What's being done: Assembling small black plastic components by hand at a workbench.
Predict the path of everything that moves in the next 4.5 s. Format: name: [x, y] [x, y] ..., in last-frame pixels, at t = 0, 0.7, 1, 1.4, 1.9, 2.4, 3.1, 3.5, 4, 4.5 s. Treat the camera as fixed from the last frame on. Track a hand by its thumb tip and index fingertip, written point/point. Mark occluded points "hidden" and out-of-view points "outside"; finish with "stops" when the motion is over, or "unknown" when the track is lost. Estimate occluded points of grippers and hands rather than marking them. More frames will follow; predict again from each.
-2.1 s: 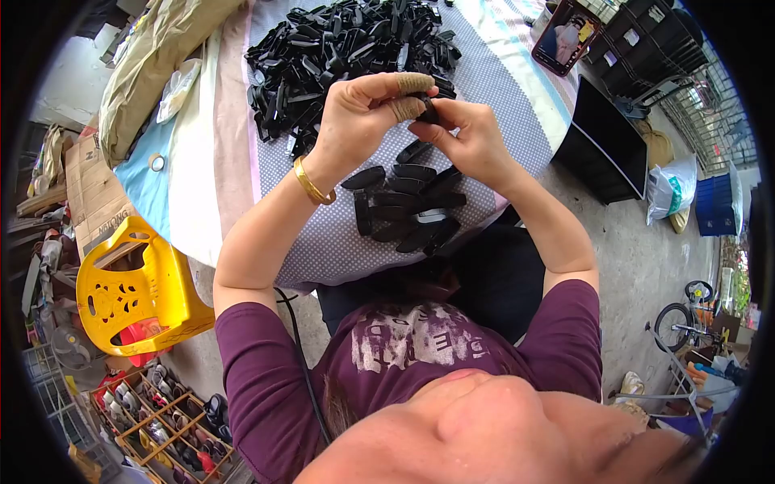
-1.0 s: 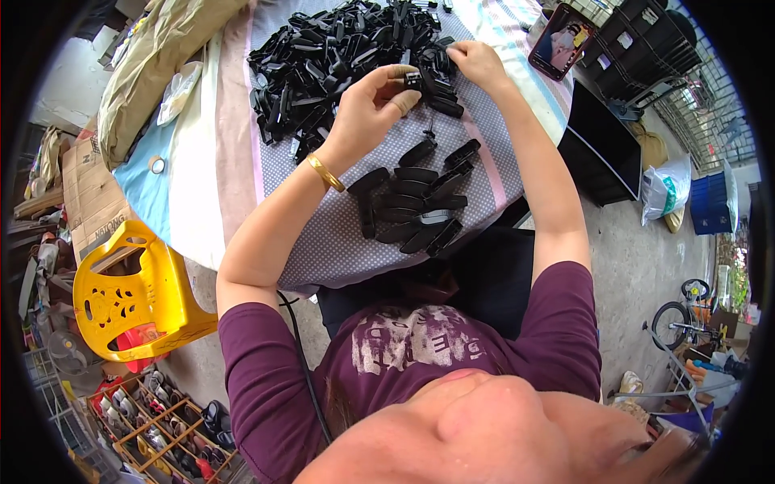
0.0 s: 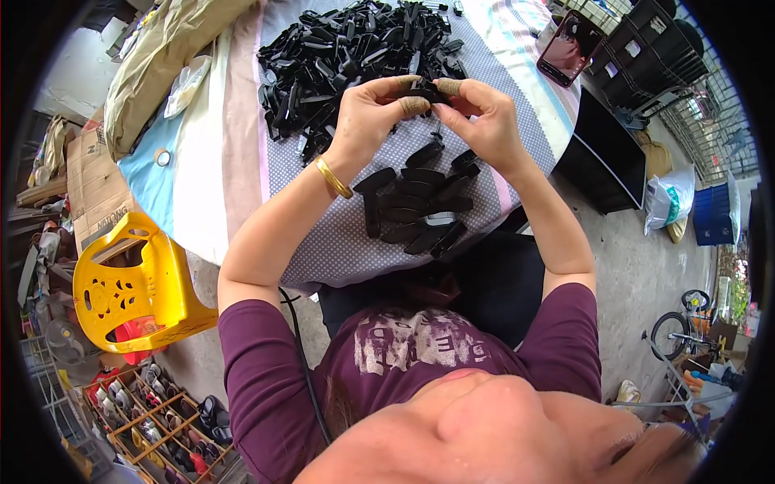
black plastic clip: [425, 92] [432, 104] [433, 109] [437, 159] stops
black plastic clip: hidden hidden hidden hidden [436, 129] [435, 122] [410, 102] [421, 102] [418, 92] [420, 88]
left hand: [420, 102]/[417, 81] [421, 100]/[433, 82] [425, 107]/[437, 89] [450, 165]/[445, 143] [426, 137]/[433, 123] [438, 137]/[439, 116] [411, 90]/[410, 77] [417, 100]/[417, 82] [415, 98]/[416, 85] [413, 96]/[410, 71]
right hand: [438, 108]/[436, 86] [427, 124]/[428, 113] [429, 128]/[431, 107] [460, 116]/[464, 99] [453, 107]/[444, 87] [404, 14]/[391, 6] [444, 69]/[447, 51] [448, 74]/[444, 65] [430, 101]/[426, 83] [430, 96]/[424, 70]

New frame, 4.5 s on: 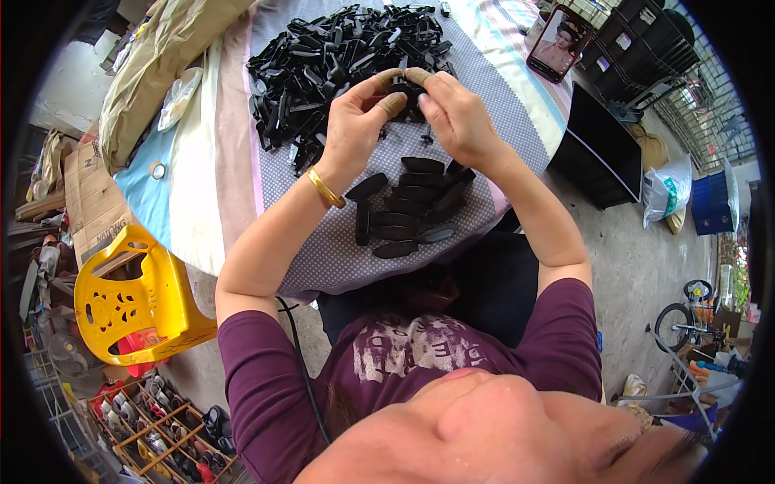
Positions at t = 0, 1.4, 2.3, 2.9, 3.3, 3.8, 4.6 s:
black plastic clip: [408, 92] [414, 111] [445, 186] [438, 192] stops
black plastic clip: hidden hidden [426, 99] [431, 97] [407, 106] [418, 99] [422, 92]
left hand: [402, 100]/[398, 75] [406, 102]/[417, 86] [453, 191]/[459, 174] [395, 86]/[389, 68] [373, 76]/[392, 74] [372, 76]/[378, 73] [405, 99]/[407, 77]
right hand: [419, 99]/[412, 74] [410, 130]/[408, 120] [433, 106]/[428, 91] [424, 108]/[423, 88] [407, 126]/[410, 102] [425, 102]/[409, 86] [438, 89]/[424, 82]

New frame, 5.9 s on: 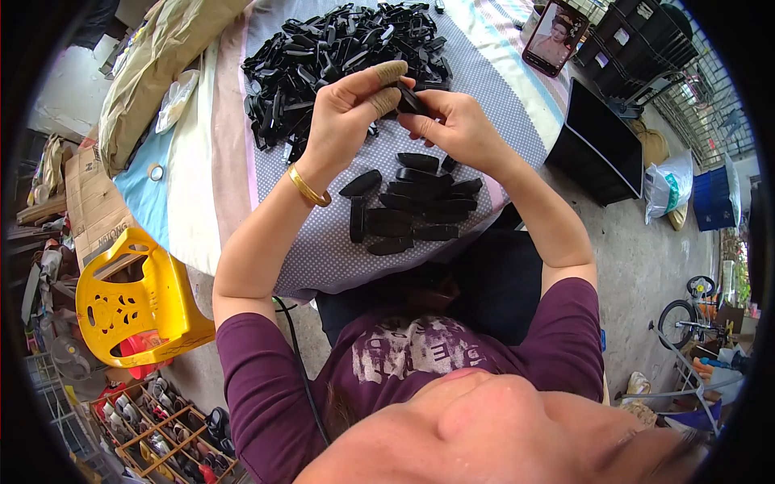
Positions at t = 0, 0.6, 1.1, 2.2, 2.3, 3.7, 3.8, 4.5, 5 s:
black plastic clip: [409, 99] [441, 189] [445, 197] [445, 197] [445, 197] [445, 197] [445, 197] hidden hidden
black plastic clip: hidden hidden [394, 115] [361, 100] [360, 99] [390, 102] [392, 108] [391, 183] hidden
left hand: [394, 94]/[399, 64] [433, 200]/[447, 173] [382, 126]/[396, 91] [364, 87]/[356, 71] [364, 87]/[358, 71] [372, 99]/[378, 80] [377, 105]/[387, 85] [343, 165]/[340, 107] [402, 115]/[393, 67]
right hand: [402, 123]/[404, 117] [410, 105]/[401, 89] [401, 127]/[398, 106] [400, 129]/[378, 121] [399, 130]/[379, 121] [387, 115]/[393, 102] [385, 128]/[393, 114] [408, 187]/[377, 171] [437, 120]/[428, 100]

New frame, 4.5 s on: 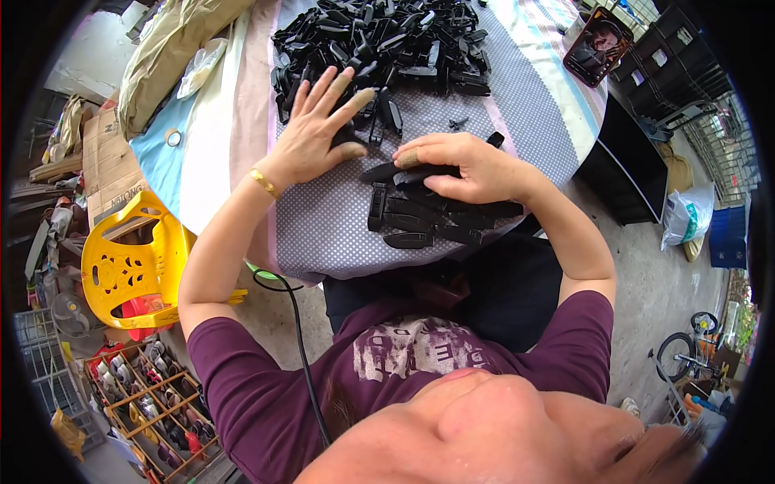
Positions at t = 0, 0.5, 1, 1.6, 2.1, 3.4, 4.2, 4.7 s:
black plastic clip: hidden hidden [468, 70] [431, 84] [441, 82] [433, 86] [429, 104] [406, 181]
left hand: [368, 148]/[372, 89] [435, 104]/[431, 54] [428, 74]/[436, 69] [389, 60]/[391, 45] [424, 98]/[427, 73] [427, 96]/[427, 66] [425, 89]/[431, 65] [438, 118]/[422, 87]
right hand: [434, 180]/[404, 159] [472, 114]/[466, 93] [468, 88]/[472, 61] [455, 120]/[455, 101] [463, 92]/[463, 75] [448, 104]/[445, 78] [436, 122]/[431, 97] [445, 96]/[440, 74]

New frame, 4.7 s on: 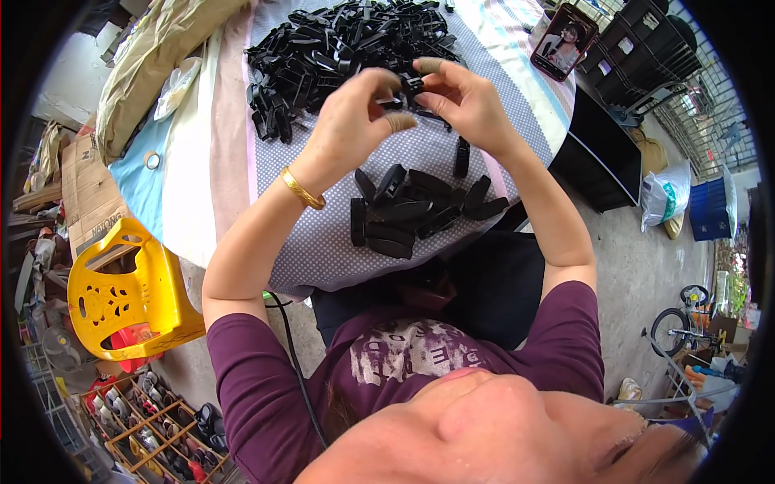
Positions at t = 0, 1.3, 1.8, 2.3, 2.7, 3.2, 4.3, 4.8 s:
black plastic clip: [413, 87] [403, 93] [409, 111] [417, 163] [418, 170] stops
black plastic clip: hidden hidden hidden hidden [415, 102] [381, 79] [404, 89] [405, 106]
left hand: [412, 124]/[395, 95] [397, 99]/[397, 78] [400, 106]/[411, 87] [429, 167]/[425, 147] [394, 113]/[407, 89] [376, 85]/[373, 67] [396, 96]/[397, 76] [392, 99]/[403, 80]
right hand: [418, 102]/[411, 81] [408, 112]/[415, 91] [403, 136]/[408, 121] [448, 105]/[458, 91] [411, 109]/[403, 100] [404, 91]/[401, 70] [413, 97]/[410, 87] [403, 124]/[408, 103]

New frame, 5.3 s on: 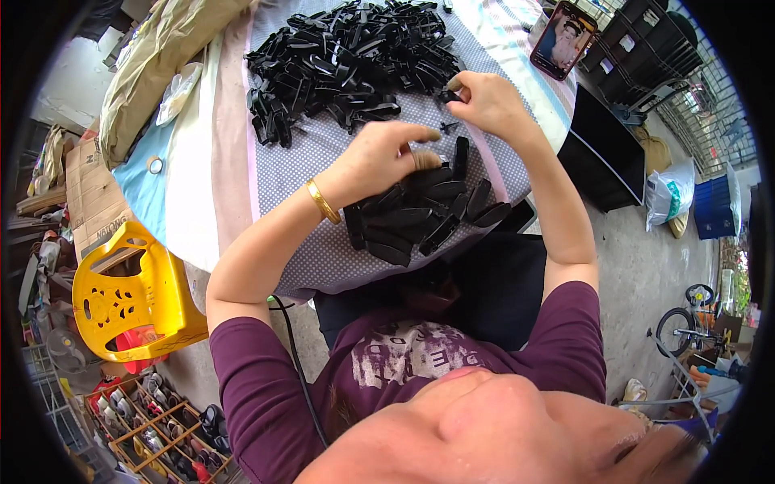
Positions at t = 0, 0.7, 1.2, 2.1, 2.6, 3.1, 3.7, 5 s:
black plastic clip: hidden [345, 75] [397, 94] [397, 97] [426, 164] stops
black plastic clip: hidden hidden hidden hidden hidden [401, 94] [403, 77] [403, 80]
left hand: [428, 161]/[430, 134] [347, 70]/[349, 67] [389, 103]/[387, 83] [385, 96]/[393, 78] [417, 145]/[419, 98] [404, 113]/[411, 87] [398, 90]/[395, 72] [399, 81]/[396, 59]
right hand: [446, 104]/[452, 86] [384, 121]/[386, 109] [406, 111]/[403, 86] [393, 120]/[396, 98] [439, 85]/[442, 60] [432, 96]/[434, 85] [420, 67]/[423, 57] [408, 94]/[411, 74]

